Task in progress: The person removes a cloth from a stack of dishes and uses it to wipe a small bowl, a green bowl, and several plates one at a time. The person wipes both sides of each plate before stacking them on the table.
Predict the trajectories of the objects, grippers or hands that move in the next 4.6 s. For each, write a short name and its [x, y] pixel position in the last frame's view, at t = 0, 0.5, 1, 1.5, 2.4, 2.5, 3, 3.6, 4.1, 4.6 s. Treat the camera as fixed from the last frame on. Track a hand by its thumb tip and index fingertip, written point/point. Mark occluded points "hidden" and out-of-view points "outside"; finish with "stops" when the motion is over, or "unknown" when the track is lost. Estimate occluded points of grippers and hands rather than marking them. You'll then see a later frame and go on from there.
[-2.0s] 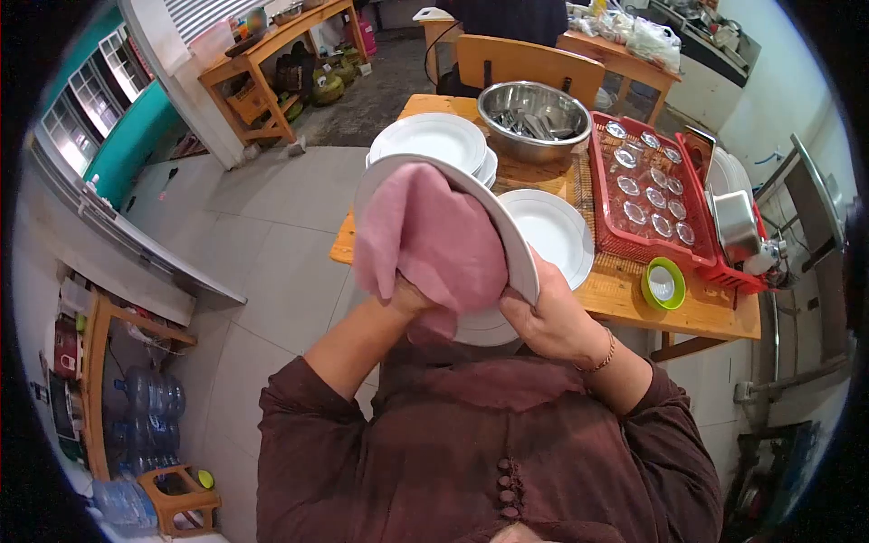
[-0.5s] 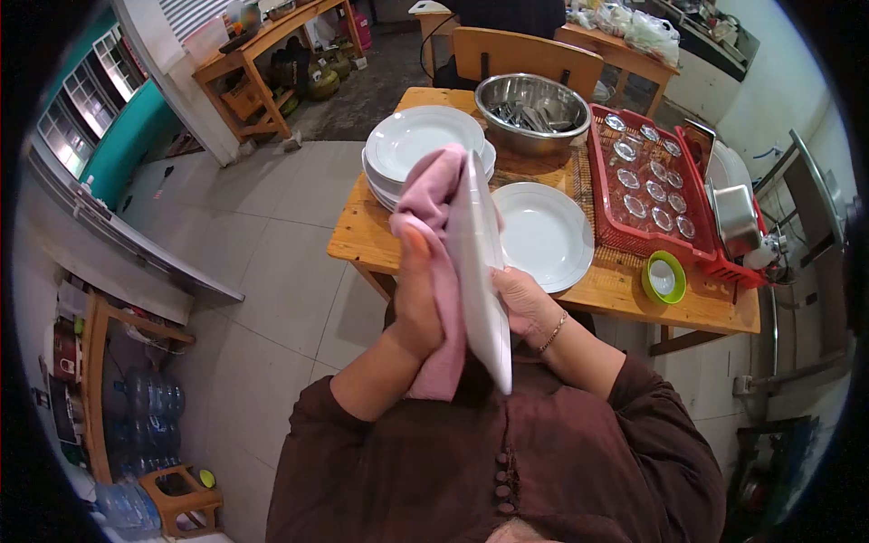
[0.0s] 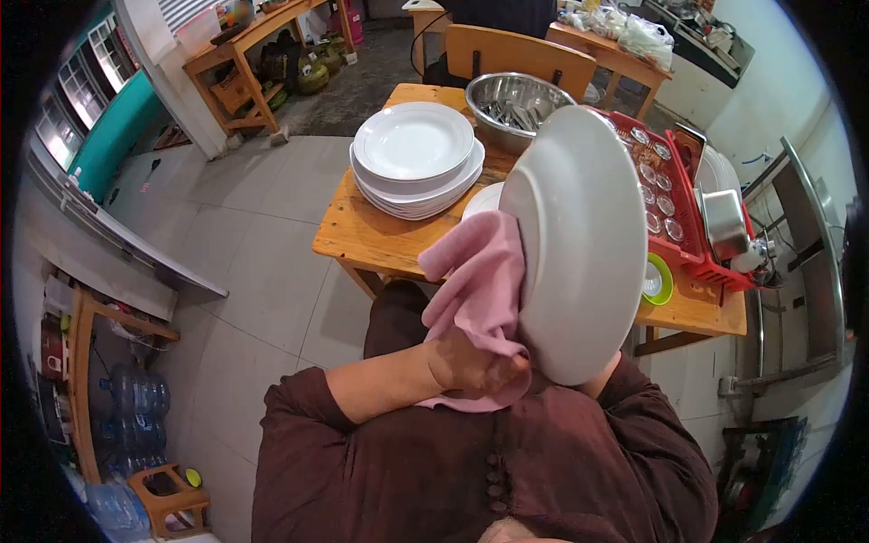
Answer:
pink cloth: [478, 292] [481, 180] [440, 361] [375, 290] [376, 319] [351, 284] [423, 216] [463, 240] [466, 230] [395, 182]
white plate with thin rim line: [570, 244] [560, 263] [455, 237] [452, 222] [451, 221] [458, 237] [494, 201] [461, 211] [449, 211] [459, 185]
left hand: [523, 352]/[535, 328] [533, 224]/[528, 183] [504, 252]/[504, 220] [366, 159]/[436, 160] [392, 181]/[435, 170] [375, 149]/[439, 147] [487, 390]/[495, 267] [494, 241]/[489, 206] [523, 231]/[503, 185] [436, 154]/[369, 120]
right hand: [492, 273]/[467, 257] [501, 248]/[474, 230] [487, 231]/[471, 219] [492, 229]/[483, 216] [507, 213]/[501, 198] [514, 219]/[510, 201] [541, 198]/[540, 186] [523, 213]/[516, 192] [519, 216]/[509, 180] [515, 186]/[513, 155]

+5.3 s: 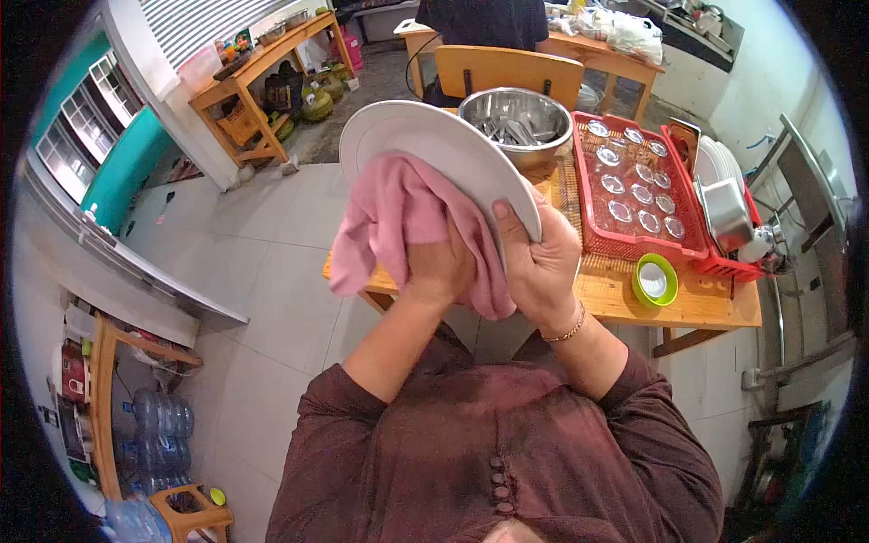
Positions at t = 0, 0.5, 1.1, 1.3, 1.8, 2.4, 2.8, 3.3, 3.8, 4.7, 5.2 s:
pink cloth: [407, 224] [467, 242] [398, 242] [386, 229] [471, 238] [421, 241] [478, 199] [421, 193] [334, 245] [326, 251] [395, 263]
white plate with thin rim line: [441, 197] [450, 188] [482, 185] [467, 198] [479, 203] [483, 193] [457, 220] [458, 234] [509, 202] [460, 242] [474, 315]
left hand: [466, 213]/[432, 172] [538, 263]/[531, 215] [442, 231]/[428, 212] [447, 222]/[431, 206] [546, 299]/[534, 300] [467, 240]/[461, 226] [557, 269]/[542, 201] [469, 193]/[453, 159] [286, 205]/[301, 186] [394, 268]/[398, 223] [434, 304]/[456, 267]
right hand: [502, 205]/[503, 171] [528, 201]/[525, 173] [554, 209]/[553, 188] [536, 220]/[533, 196] [563, 206]/[552, 190] [555, 212]/[551, 192] [524, 237]/[522, 214] [512, 234]/[507, 214] [584, 202]/[583, 184] [545, 225]/[537, 209] [512, 280]/[512, 265]

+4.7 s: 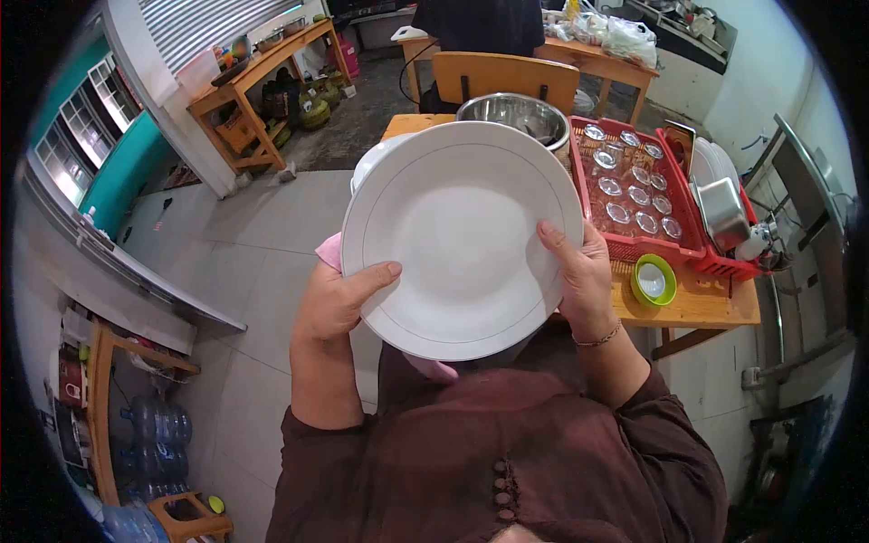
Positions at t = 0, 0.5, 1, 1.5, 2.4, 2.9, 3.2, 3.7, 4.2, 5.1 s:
pink cloth: [330, 251] [398, 262] [358, 288] [302, 296] [340, 286] [427, 240] [429, 304] [417, 329] [375, 259] [451, 268]
white plate with thin rim line: [463, 242] [478, 315] [526, 240] [526, 236] [507, 233] [485, 226] [472, 215] [496, 203] [500, 261] [527, 198]
left hand: [398, 267]/[401, 223] [438, 303]/[458, 267] [321, 346]/[334, 274] [262, 367]/[276, 309] [382, 287]/[310, 224] [469, 237]/[441, 189] [475, 230]/[447, 195] [484, 324]/[462, 258] [433, 276]/[428, 234] [440, 231]/[434, 212]
right hand: [546, 225]/[537, 209] [515, 278]/[514, 265] [588, 222]/[584, 204] [590, 221]/[586, 202] [540, 220]/[525, 207] [488, 260]/[464, 256] [499, 230]/[484, 224] [556, 205]/[557, 190] [555, 242]/[554, 230] [603, 204]/[607, 184]

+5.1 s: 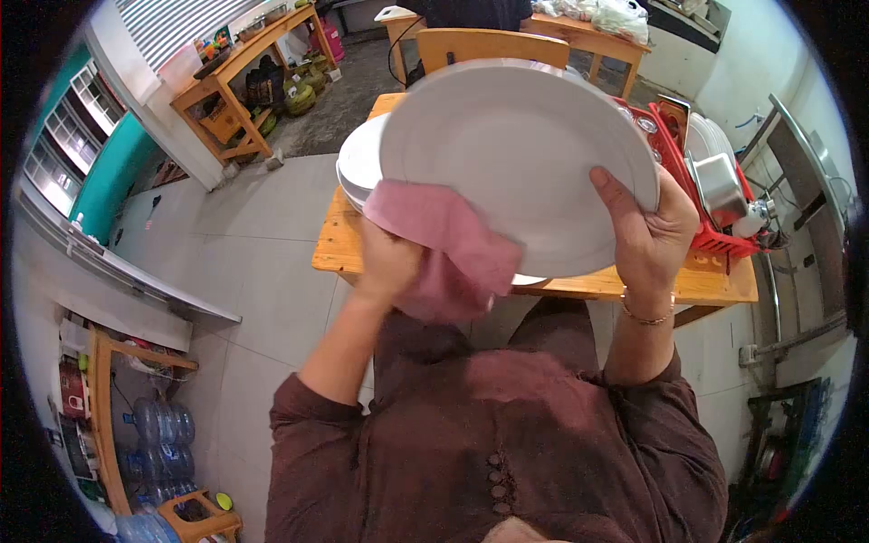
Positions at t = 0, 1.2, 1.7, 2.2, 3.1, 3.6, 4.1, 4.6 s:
pink cloth: [441, 247] [405, 236] [367, 228] [390, 234] [389, 227] [402, 227] [480, 289] [467, 314]
white plate with thin rim line: [519, 170] [496, 193] [464, 202] [474, 249] [470, 248] [498, 220] [514, 195] [514, 253]
left hand: [429, 209]/[421, 189] [405, 201]/[401, 194] [392, 203]/[390, 182] [404, 214]/[412, 191] [396, 237]/[416, 205] [415, 209]/[425, 202] [470, 254]/[478, 249] [474, 274]/[479, 274]
right hand: [601, 175]/[604, 154] [572, 195]/[564, 181] [555, 229]/[540, 191] [535, 229]/[521, 204] [538, 221]/[527, 192] [554, 200]/[549, 188] [575, 203]/[573, 191] [565, 259]/[555, 258]

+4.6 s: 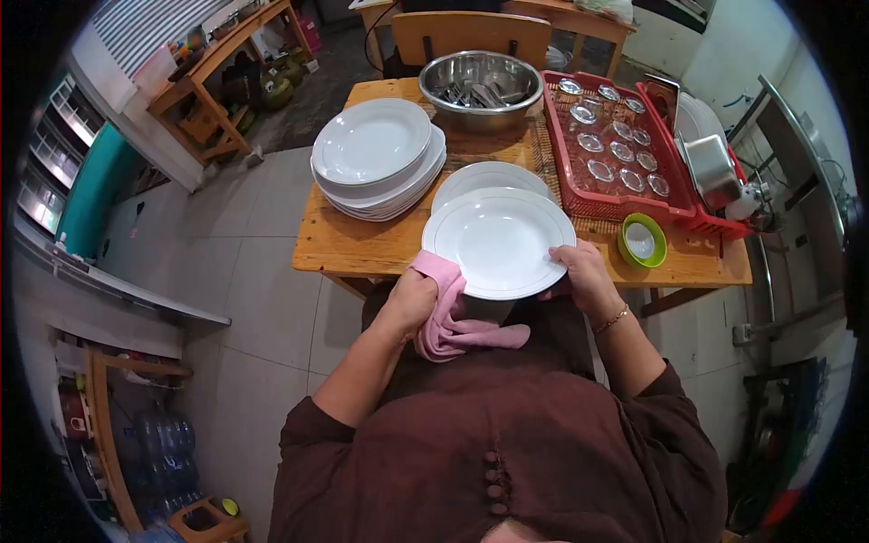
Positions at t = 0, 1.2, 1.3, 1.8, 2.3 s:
pink cloth: [451, 312] [399, 285] [364, 288] [313, 291] [323, 286]
white plate with thin rim line: [498, 243] [494, 215] stops
white plate with thin rim line: [372, 141] [372, 141] [372, 141] [362, 142] [351, 149]
left hand: [456, 270]/[462, 269] [386, 237]/[396, 238] [331, 235]/[351, 231] [259, 267]/[280, 254] [278, 255]/[293, 244]
right hand: [552, 249]/[542, 247] [539, 247]/[555, 266] [522, 239]/[536, 245] [393, 181]/[389, 177] [364, 179]/[367, 176]

